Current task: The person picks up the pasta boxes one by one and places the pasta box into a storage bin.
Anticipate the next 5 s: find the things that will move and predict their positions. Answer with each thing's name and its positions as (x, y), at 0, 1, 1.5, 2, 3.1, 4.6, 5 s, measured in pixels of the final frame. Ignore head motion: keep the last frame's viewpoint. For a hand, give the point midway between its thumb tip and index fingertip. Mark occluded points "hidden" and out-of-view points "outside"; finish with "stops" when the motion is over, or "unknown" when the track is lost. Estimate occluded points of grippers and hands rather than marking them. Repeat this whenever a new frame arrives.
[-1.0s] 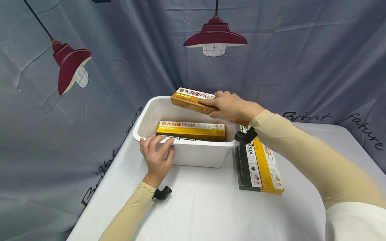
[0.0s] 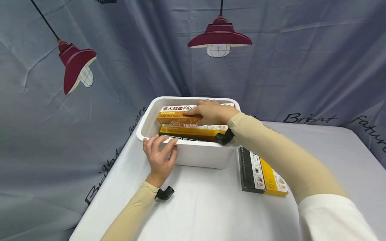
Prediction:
orange-brown pasta box: (195, 115) (195, 120) (195, 121) (194, 126) stops
yellow pasta box: (271, 165) (271, 165) (271, 165) (271, 165) (271, 165) (268, 156) (268, 156)
right hand: (193, 120) (195, 124) (196, 124) (194, 118) (274, 111) (268, 151) (264, 152)

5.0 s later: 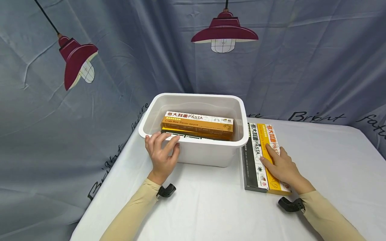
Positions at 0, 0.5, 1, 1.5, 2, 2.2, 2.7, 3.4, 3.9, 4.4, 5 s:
yellow pasta box: (274, 157) (275, 157) (281, 159) (282, 161) (285, 162) (284, 162) (288, 160) (298, 126) (269, 105) (236, 97) (202, 107)
right hand: (268, 151) (269, 152) (280, 157) (282, 159) (287, 162) (288, 162) (292, 158) (299, 123) (269, 104) (237, 97) (203, 109)

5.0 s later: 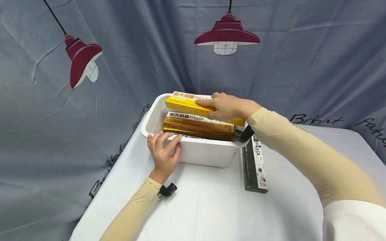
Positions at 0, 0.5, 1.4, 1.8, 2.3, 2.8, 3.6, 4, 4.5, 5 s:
yellow pasta box: (205, 108) (198, 114) (197, 116) stops
right hand: (205, 110) (197, 115) (200, 116) (202, 118) (200, 116) (211, 104) (270, 117) (266, 131) (253, 143) (247, 144)

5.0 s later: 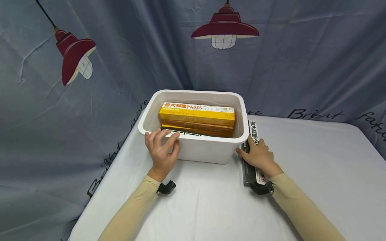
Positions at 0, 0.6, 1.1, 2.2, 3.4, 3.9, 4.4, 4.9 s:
black pasta box: (253, 152) (256, 154) (263, 155) (271, 157) (291, 138) (296, 118) (277, 100) (240, 96)
right hand: (246, 141) (250, 143) (256, 146) (261, 150) (282, 131) (288, 111) (268, 94) (232, 93)

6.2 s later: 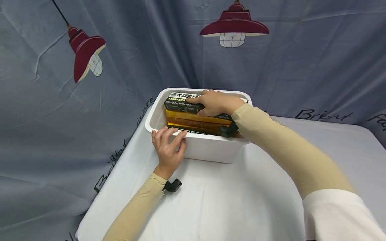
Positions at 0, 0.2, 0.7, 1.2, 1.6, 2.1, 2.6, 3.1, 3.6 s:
right hand: (195, 109) (194, 109) (196, 106) (201, 105) (208, 102) (235, 98) (275, 114) (302, 130) (317, 137)

